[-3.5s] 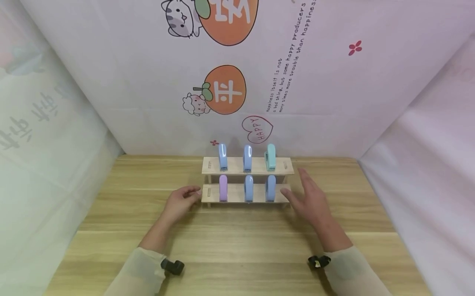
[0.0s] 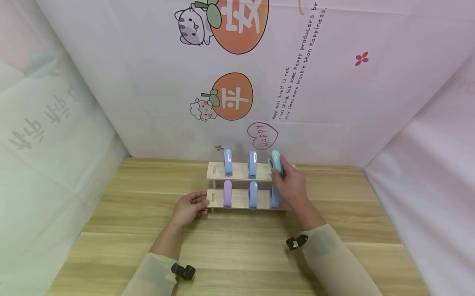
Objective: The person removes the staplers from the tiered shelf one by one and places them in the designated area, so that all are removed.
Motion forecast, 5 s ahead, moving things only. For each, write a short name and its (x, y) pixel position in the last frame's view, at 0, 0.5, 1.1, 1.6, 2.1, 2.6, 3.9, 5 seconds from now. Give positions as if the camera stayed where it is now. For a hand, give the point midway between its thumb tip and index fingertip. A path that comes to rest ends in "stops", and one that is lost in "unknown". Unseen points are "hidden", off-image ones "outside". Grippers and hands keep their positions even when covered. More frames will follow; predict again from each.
mint green stapler: (276, 162) (278, 161) (285, 161) (292, 160) (298, 162) (302, 163) (310, 172) (311, 181)
right hand: (282, 162) (284, 162) (292, 161) (299, 162) (305, 162) (309, 165) (317, 171) (317, 180)

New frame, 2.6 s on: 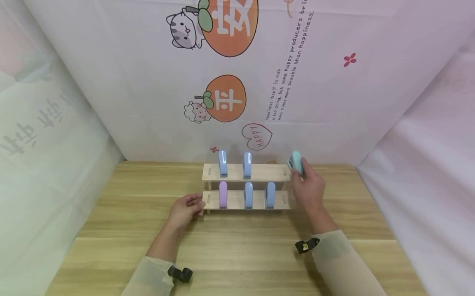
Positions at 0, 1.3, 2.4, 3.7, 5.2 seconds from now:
mint green stapler: (296, 163) (304, 171) (305, 180) (304, 186) (301, 188)
right hand: (303, 164) (310, 170) (311, 179) (310, 186) (307, 189)

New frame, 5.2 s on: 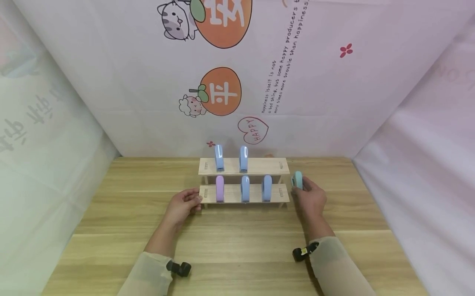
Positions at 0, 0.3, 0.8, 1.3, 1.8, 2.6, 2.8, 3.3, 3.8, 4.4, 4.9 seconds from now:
right hand: (304, 183) (303, 183) (307, 179) (308, 172) (306, 168) (298, 165) (296, 164) (292, 163) (289, 162) (285, 161) (277, 162)

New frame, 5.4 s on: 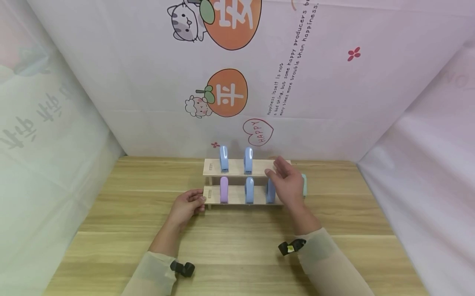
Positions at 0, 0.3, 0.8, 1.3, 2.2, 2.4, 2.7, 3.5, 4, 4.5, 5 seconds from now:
right hand: (277, 164) (275, 163) (270, 162) (266, 162) (258, 162) (256, 161) stops

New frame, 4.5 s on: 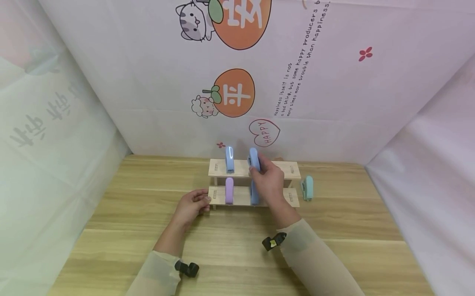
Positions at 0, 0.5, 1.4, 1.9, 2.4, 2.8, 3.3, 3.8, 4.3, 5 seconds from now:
light blue stapler: (254, 160) (255, 159) (261, 158) (266, 157) (269, 158) (273, 157) (276, 157) (281, 157) (285, 157) (291, 158)
right hand: (260, 159) (261, 160) (268, 158) (272, 158) (275, 158) (279, 158) (283, 158) (288, 158) (291, 159) (298, 159)

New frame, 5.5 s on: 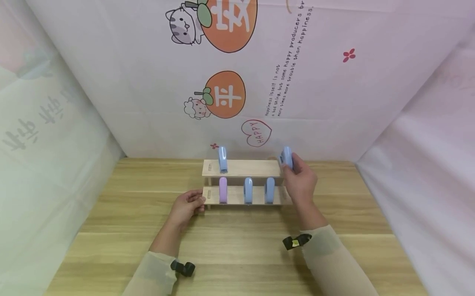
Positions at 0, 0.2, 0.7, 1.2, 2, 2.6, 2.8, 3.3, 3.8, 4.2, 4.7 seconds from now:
light blue stapler: (286, 158) (288, 159) (291, 159) (295, 160) (301, 162) (307, 165) (308, 166) (312, 168) (314, 170) (315, 174) (316, 176)
right hand: (294, 159) (295, 160) (297, 160) (301, 161) (307, 163) (313, 166) (314, 167) (317, 169) (320, 172) (321, 174) (322, 177)

